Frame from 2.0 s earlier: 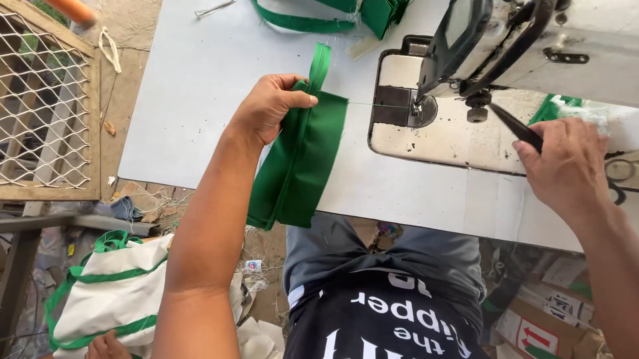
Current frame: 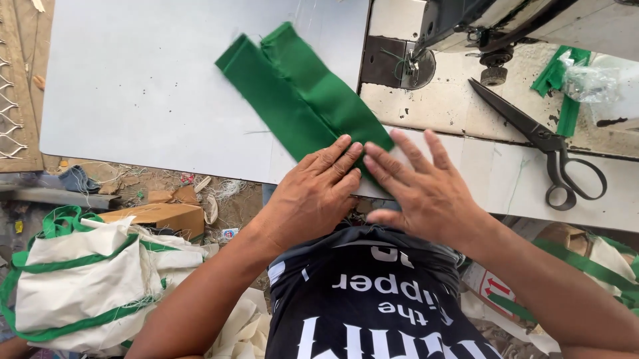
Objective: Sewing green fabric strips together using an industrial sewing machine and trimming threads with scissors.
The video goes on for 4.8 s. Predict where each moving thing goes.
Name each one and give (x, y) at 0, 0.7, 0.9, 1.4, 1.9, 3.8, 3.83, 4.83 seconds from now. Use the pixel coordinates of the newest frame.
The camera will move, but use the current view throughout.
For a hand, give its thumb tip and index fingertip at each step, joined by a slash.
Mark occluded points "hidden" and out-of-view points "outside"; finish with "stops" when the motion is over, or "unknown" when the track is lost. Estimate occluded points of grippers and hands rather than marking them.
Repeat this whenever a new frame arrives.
green fabric panel with zipper: (305, 108) (314, 114) (316, 120) (323, 124) (309, 137) (274, 174) (270, 176) (241, 151)
large black scissors: (547, 142) (547, 142) (547, 142) (547, 142) (547, 142) (375, 227) (373, 229) (470, 170)
left hand: (352, 194)/(357, 172) (327, 148)/(340, 134) (278, 113)/(295, 92) (242, 98)/(235, 91) (291, 160)/(277, 141) (308, 171)/(273, 139) (307, 174)/(272, 141) (253, 135)/(226, 100)
right hand: (368, 225)/(369, 160) (374, 171)/(379, 160) (380, 165)/(383, 163) (373, 172)/(378, 154) (266, 176)/(237, 111) unknown

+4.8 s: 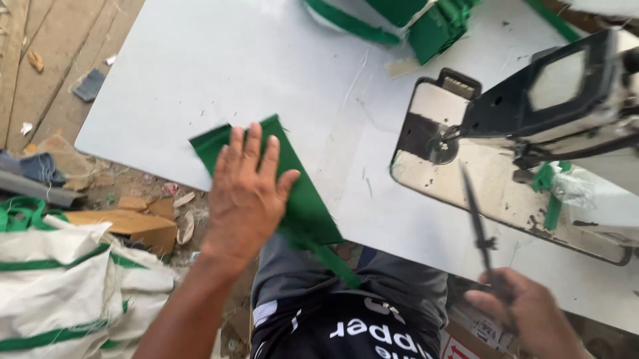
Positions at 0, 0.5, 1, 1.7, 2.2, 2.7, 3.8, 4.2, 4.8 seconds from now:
green fabric panel with zipper: (280, 187) (279, 176) (334, 181) (335, 233) (383, 220) (377, 215) (351, 229) (339, 242) (354, 229)
large black scissors: (483, 244) (555, 216) (552, 207) stops
left hand: (297, 175)/(276, 137) (312, 178)/(300, 139) (336, 239)/(309, 176) (337, 171)/(366, 106) (396, 191)/(428, 135) (377, 181)/(407, 130) (360, 169)/(354, 153) (355, 177)/(356, 149) (352, 180)/(358, 170)
right hand: (464, 297)/(474, 290) (536, 253)/(565, 235) (400, 278)/(411, 237) (354, 285)/(350, 269) (421, 201)/(446, 169) (404, 194)/(431, 154) (372, 233)/(365, 228) (386, 201)/(390, 173) (370, 187)/(371, 181)

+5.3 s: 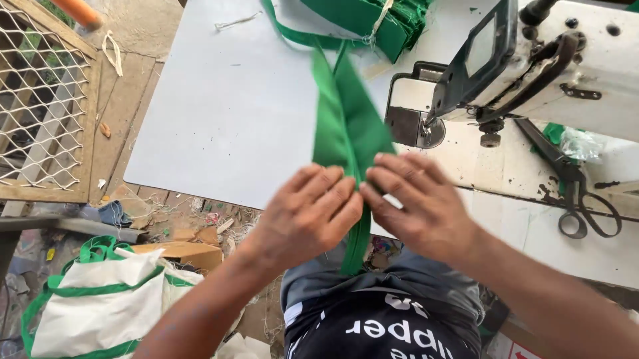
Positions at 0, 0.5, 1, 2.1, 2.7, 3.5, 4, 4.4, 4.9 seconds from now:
green fabric panel with zipper: (347, 125) (347, 153) (377, 206) (288, 106) (352, 139) (350, 138) (350, 140) (316, 167) (320, 164)
left hand: (356, 195)/(361, 192) (348, 192)/(369, 184) (388, 221)/(379, 200) (392, 209)/(386, 194) (366, 223)/(361, 208) (359, 213)/(358, 212) (368, 225)/(360, 211) (359, 226)/(360, 229) (376, 210)/(370, 216)
right hand: (366, 194)/(358, 186) (375, 230)/(364, 218) (409, 206)/(400, 195) (422, 200)/(430, 208) (378, 208)/(371, 202) (372, 209)/(375, 205) (382, 222)/(379, 206) (379, 232)/(378, 209) (379, 227)/(381, 225)

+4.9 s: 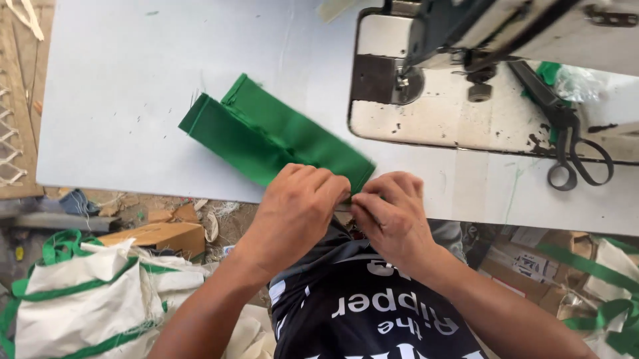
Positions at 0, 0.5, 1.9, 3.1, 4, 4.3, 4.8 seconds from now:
green fabric panel with zipper: (275, 140) (304, 129) (310, 109) (312, 92) (300, 75) (301, 76) (320, 71)
left hand: (345, 190)/(338, 197) (395, 123)/(389, 124) (389, 117)/(397, 102) (375, 123)/(377, 130) (390, 117)/(379, 77) (375, 101)/(366, 95) (398, 97)/(374, 112)
right hand: (352, 205)/(354, 202) (404, 146)/(411, 144) (397, 137)/(400, 102) (417, 133)/(403, 97) (406, 102)/(405, 105) (403, 104)/(409, 99) (427, 95)/(421, 110)

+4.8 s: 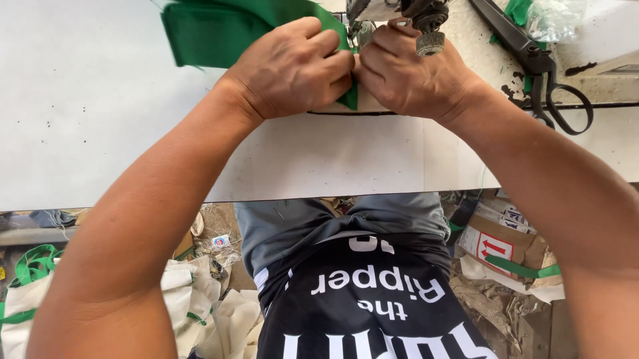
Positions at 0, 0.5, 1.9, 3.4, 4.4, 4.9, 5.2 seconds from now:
green fabric panel with zipper: (250, 35) (247, 78) (250, 56) (260, 37) stops
left hand: (348, 56)/(323, 77) (332, 91)/(332, 87) (332, 104)/(344, 47) (355, 95)/(361, 51) (357, 99)/(356, 59) stops
right hand: (380, 49)/(376, 68) (364, 93)/(357, 79) (335, 125)/(356, 74) outside unknown

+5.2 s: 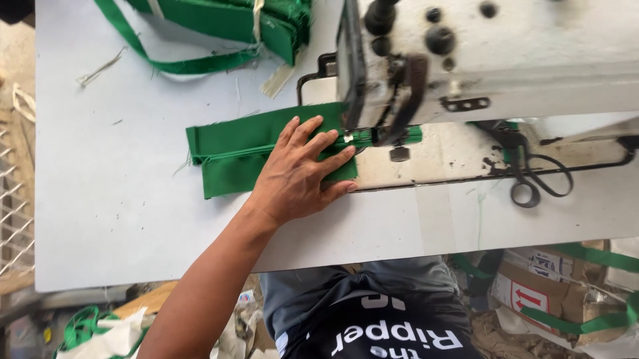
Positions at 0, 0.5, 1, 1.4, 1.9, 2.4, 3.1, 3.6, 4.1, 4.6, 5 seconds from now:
green fabric panel with zipper: (270, 150) (261, 152) (372, 206) (375, 202) (370, 202) (370, 211) (366, 152) (374, 201) (366, 203) (369, 197) (364, 193)
left hand: (354, 188)/(351, 155) (348, 185)/(347, 149) (415, 187)/(369, 140) (355, 177)/(362, 143) (390, 288)/(383, 243) (381, 278)/(389, 273) (355, 167)/(348, 154) (365, 194)/(369, 201) (337, 215)/(361, 197) (364, 221)/(362, 185) (359, 211)/(359, 175)

